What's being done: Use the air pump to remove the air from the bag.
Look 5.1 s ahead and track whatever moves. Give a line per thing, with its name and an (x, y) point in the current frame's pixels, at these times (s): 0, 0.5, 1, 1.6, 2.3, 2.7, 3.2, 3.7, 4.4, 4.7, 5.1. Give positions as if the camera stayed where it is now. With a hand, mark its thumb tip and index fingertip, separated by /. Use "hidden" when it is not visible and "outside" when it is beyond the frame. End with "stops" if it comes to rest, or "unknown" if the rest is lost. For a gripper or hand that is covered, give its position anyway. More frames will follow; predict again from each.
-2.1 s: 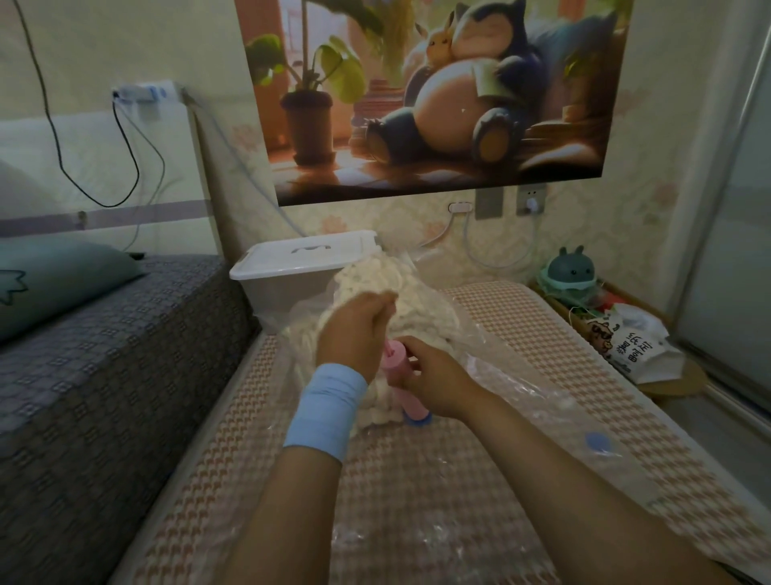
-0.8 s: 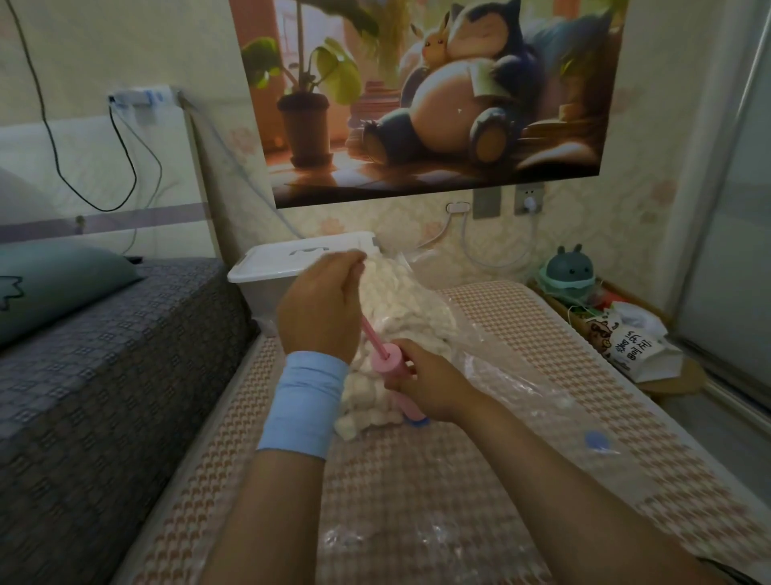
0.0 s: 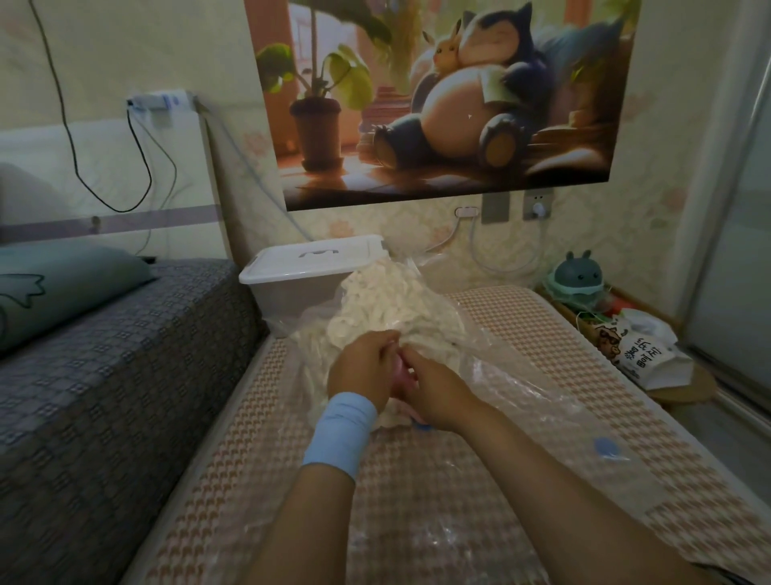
pink hand air pump: (404, 386) (405, 386) (410, 385) (408, 385) (412, 384) (419, 386) (423, 389) (425, 390) (424, 385) (427, 392) (427, 383)
left hand: (392, 340)/(399, 331) (392, 321)/(393, 311) (386, 320)/(389, 307) (401, 344)/(408, 334) (375, 273)/(376, 254) (411, 349)/(424, 320) (427, 364)/(414, 327) (447, 375)/(438, 347) (446, 380)/(439, 348) (442, 382)/(439, 352) (397, 379)/(426, 347)
right hand: (387, 381)/(387, 353) (390, 381)/(388, 351) (393, 379)/(391, 355) (393, 376)/(392, 351) (399, 381)/(395, 352) (400, 367)/(402, 344) (410, 351)/(419, 347) (424, 349)/(425, 343) (446, 256)/(437, 255) (429, 356)/(420, 344) (431, 335)/(425, 307)

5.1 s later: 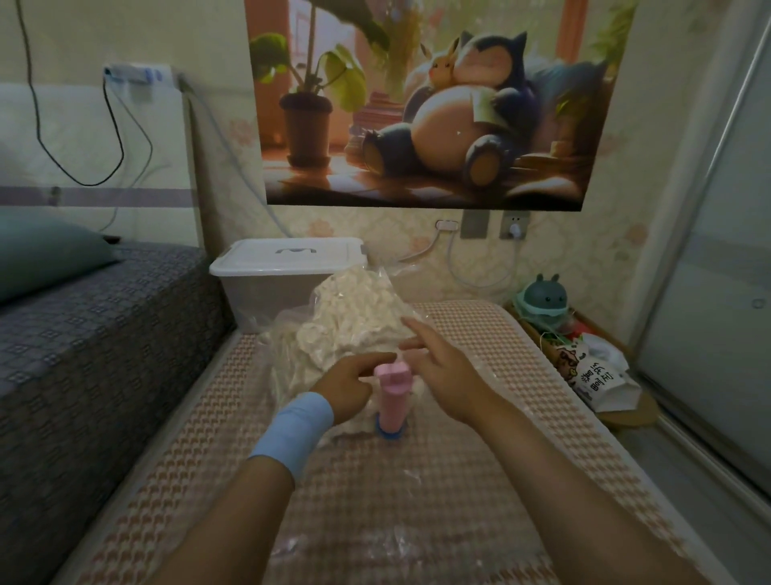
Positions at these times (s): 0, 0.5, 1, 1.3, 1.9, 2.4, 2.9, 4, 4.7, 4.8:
pink hand air pump: (393, 398) (396, 357) stops
clear vacuum bag with cream fabric inside: (349, 352) (359, 327) (378, 311) (354, 328) (334, 344) (357, 331) (364, 342) (353, 337) stops
left hand: (364, 389)/(395, 359) (372, 332)/(354, 296) (401, 331)/(381, 299) (312, 299)/(311, 301) (255, 335)/(263, 330) (372, 354)/(361, 295) (374, 359)/(351, 311) (320, 335)/(321, 330) (260, 351)/(266, 347) (259, 344)/(272, 323)
right hand: (402, 350)/(398, 320) (390, 315)/(396, 293) (400, 289)/(409, 285) (347, 301)/(330, 291) (338, 301)/(334, 306) (366, 328)/(371, 283) (364, 351)/(373, 303) (355, 335)/(369, 297) (322, 356)/(324, 321) (323, 350)/(325, 321)

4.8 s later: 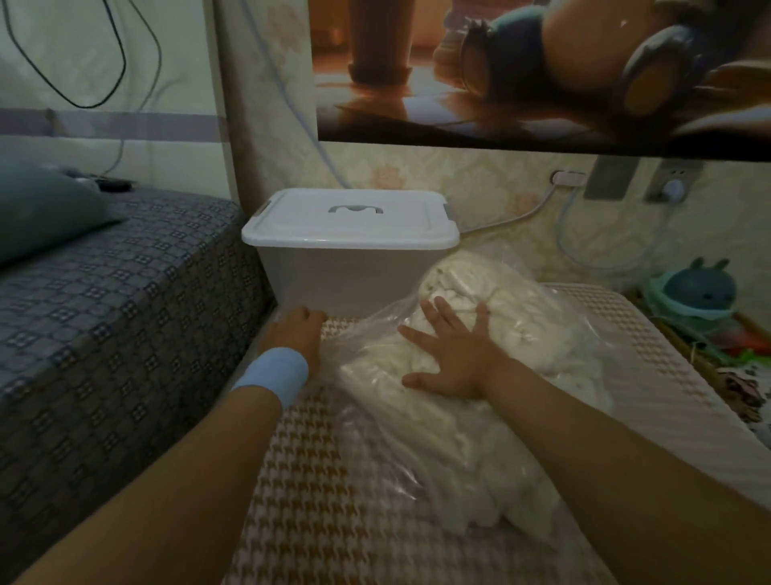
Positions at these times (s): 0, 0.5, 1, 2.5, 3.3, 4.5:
clear vacuum bag with cream fabric inside: (476, 392) (485, 392) (513, 436) (434, 537) (400, 509) (411, 470)
left hand: (308, 349)/(325, 317) (447, 414)/(421, 349) (468, 470)/(417, 393) outside/(430, 533) (404, 576)/(367, 413) (438, 370)/(404, 313)
right hand: (400, 374)/(400, 322) (448, 395)/(462, 335) (497, 550)/(510, 434) outside outside/(450, 475) (489, 352)/(484, 349)

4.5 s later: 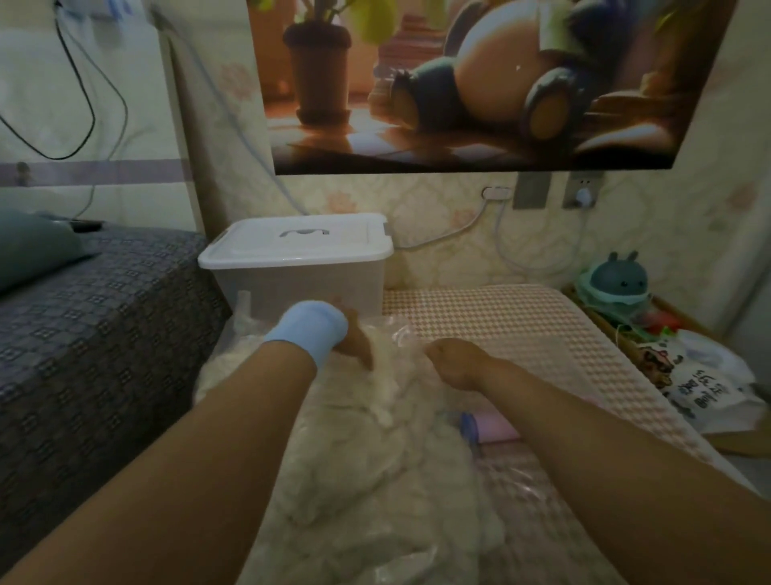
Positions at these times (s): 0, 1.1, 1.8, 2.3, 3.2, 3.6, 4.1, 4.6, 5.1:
pink hand air pump: (496, 427) (496, 427) (540, 449) (542, 423) (507, 448) (522, 446) (513, 456) (513, 451) (509, 457)
clear vacuum bag with cream fabric inside: (361, 446) (334, 465) (310, 463) stops
left hand: (379, 358)/(352, 315) (332, 436)/(302, 374) (485, 437)/(475, 385) (537, 427)/(515, 377) (516, 442)/(504, 398) (526, 443)/(517, 401) (517, 434)/(509, 424) (532, 428)/(523, 401) (510, 436)/(507, 403)
right hand: (427, 342)/(426, 342) (320, 465)/(327, 394) (559, 460)/(546, 409) (523, 413)/(507, 381) (503, 364)/(500, 371) (523, 406)/(505, 382) (509, 413)/(489, 394) (506, 391)/(495, 382) (501, 397)/(485, 385)

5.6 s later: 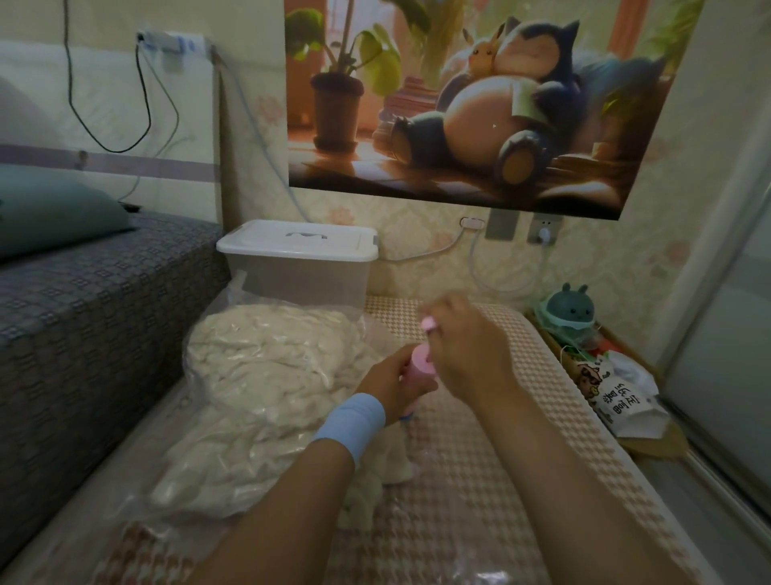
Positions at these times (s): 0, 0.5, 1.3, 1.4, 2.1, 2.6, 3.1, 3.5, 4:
left hand: (433, 381)/(435, 355) (436, 383)/(436, 352) (429, 385)/(429, 361) (429, 381)/(423, 363) (424, 388)/(423, 351) stops
right hand: (432, 320)/(424, 318) (437, 309)/(430, 308) (431, 327)/(416, 318) (419, 350)/(408, 348) (437, 268)/(421, 254) (441, 255)/(429, 244) (449, 252)/(436, 243) (437, 277)/(429, 275) (438, 268)/(429, 268)

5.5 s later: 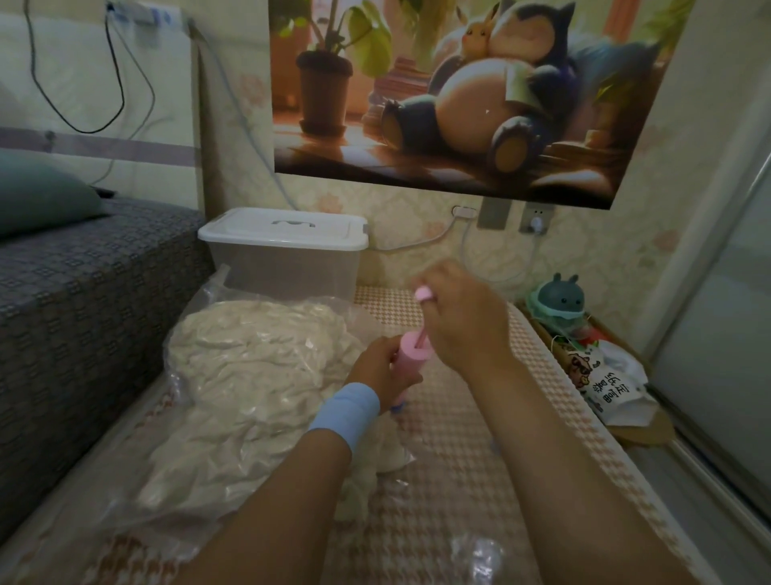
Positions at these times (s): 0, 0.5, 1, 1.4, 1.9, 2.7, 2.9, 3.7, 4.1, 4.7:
clear vacuum bag with cream fabric inside: (270, 404) (270, 404) (270, 404) (270, 404) (287, 408) (283, 424) (287, 425) (281, 398) (274, 393) (284, 389)
left hand: (422, 374)/(416, 345) (423, 374)/(419, 347) (422, 375)/(417, 350) (419, 374)/(420, 360) (312, 350)/(286, 317) (279, 378)/(264, 332) (280, 374)/(262, 329) (273, 439)/(268, 340) (279, 452)/(249, 381) (277, 431)/(253, 363)
right hand: (425, 286)/(417, 286) (428, 288)/(425, 291) (425, 297)/(420, 299) (417, 343)/(413, 342) (402, 347)/(403, 318) (267, 401)/(279, 338) (267, 400)/(281, 336) (268, 440)/(292, 348) (277, 449)/(311, 372) (284, 453)/(313, 379)

